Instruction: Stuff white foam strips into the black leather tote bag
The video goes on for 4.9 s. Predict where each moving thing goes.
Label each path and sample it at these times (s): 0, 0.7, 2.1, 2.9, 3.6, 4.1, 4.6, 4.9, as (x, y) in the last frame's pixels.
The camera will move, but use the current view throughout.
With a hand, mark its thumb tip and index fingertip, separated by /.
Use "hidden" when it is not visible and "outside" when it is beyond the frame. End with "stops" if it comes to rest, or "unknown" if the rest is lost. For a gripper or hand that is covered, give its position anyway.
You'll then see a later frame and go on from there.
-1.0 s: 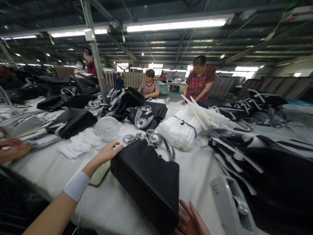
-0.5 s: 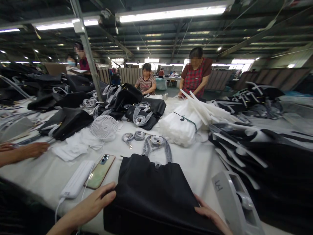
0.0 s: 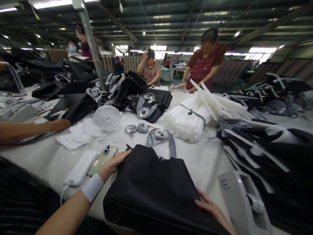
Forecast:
black leather tote bag: (154, 191) (159, 184) (154, 172) (159, 176) (164, 182) (166, 191) (166, 192) (159, 186)
right hand: (195, 196)/(191, 185) (200, 168)/(199, 165) (152, 136)/(156, 142) (150, 148)/(154, 148) (155, 136)/(157, 131) (210, 170)/(210, 178) (187, 172)/(188, 169) (181, 165)/(183, 158)

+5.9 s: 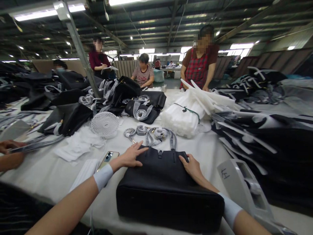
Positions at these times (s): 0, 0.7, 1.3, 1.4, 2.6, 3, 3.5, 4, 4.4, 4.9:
black leather tote bag: (166, 185) (163, 185) (165, 187) (166, 192) (163, 186) (163, 188) (161, 185) (160, 186) (161, 187) (163, 183)
left hand: (141, 166)/(144, 150) (143, 176)/(149, 161) (138, 169)/(143, 164) (130, 167)/(138, 166) (135, 170)/(132, 169) (135, 171)/(131, 177) (140, 158)/(131, 153) (142, 153)/(135, 153) (153, 174)/(157, 162) (155, 183)/(155, 167)
right hand: (181, 156)/(183, 157) (199, 188)/(195, 183) (203, 210)/(196, 193) (204, 208)/(197, 197) (196, 187)/(197, 185) (192, 180)/(196, 179) (168, 188)/(166, 172) (167, 186)/(165, 171) (167, 188)/(166, 172) (166, 185)/(164, 171)

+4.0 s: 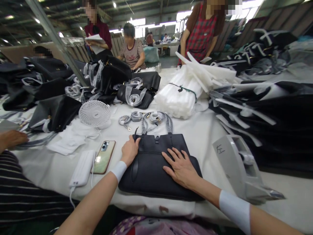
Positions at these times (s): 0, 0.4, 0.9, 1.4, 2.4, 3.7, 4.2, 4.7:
black leather tote bag: (159, 166) (159, 167) (162, 162) (163, 158) (158, 161) (161, 156) (162, 152) (162, 152)
left hand: (139, 138)/(132, 139) (150, 157)/(154, 145) (154, 164)/(152, 150) (154, 164)/(152, 150) (155, 165)/(156, 153) (163, 166)/(162, 149) (160, 159)/(162, 150) (159, 159)/(162, 150)
right hand: (165, 166)/(162, 153) (165, 168)/(163, 154) (164, 165)/(162, 152) (165, 164)/(163, 152) (167, 173)/(165, 155) (186, 102)/(190, 101) (183, 104)/(186, 103) (171, 150)/(163, 142)

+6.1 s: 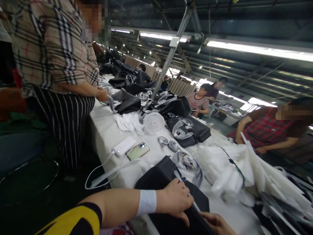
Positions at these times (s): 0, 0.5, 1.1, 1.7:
black leather tote bag: (171, 199) (173, 201) (165, 211) (167, 213)
long white foam strip: (186, 189) (195, 190) outside outside
left hand: (193, 226)/(186, 198) (189, 227)/(180, 203) (187, 218)/(175, 199) (188, 217)/(173, 200)
right hand: (201, 221)/(190, 219) (202, 215)/(197, 213) unknown

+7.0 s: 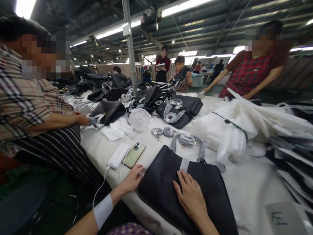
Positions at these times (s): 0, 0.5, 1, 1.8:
left hand: (143, 174)/(147, 166) (148, 173)/(148, 164) (144, 184)/(145, 186) (141, 145)/(142, 140)

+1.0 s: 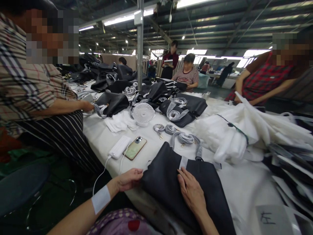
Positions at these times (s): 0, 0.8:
left hand: (144, 175)/(145, 178) (144, 138)/(145, 134)

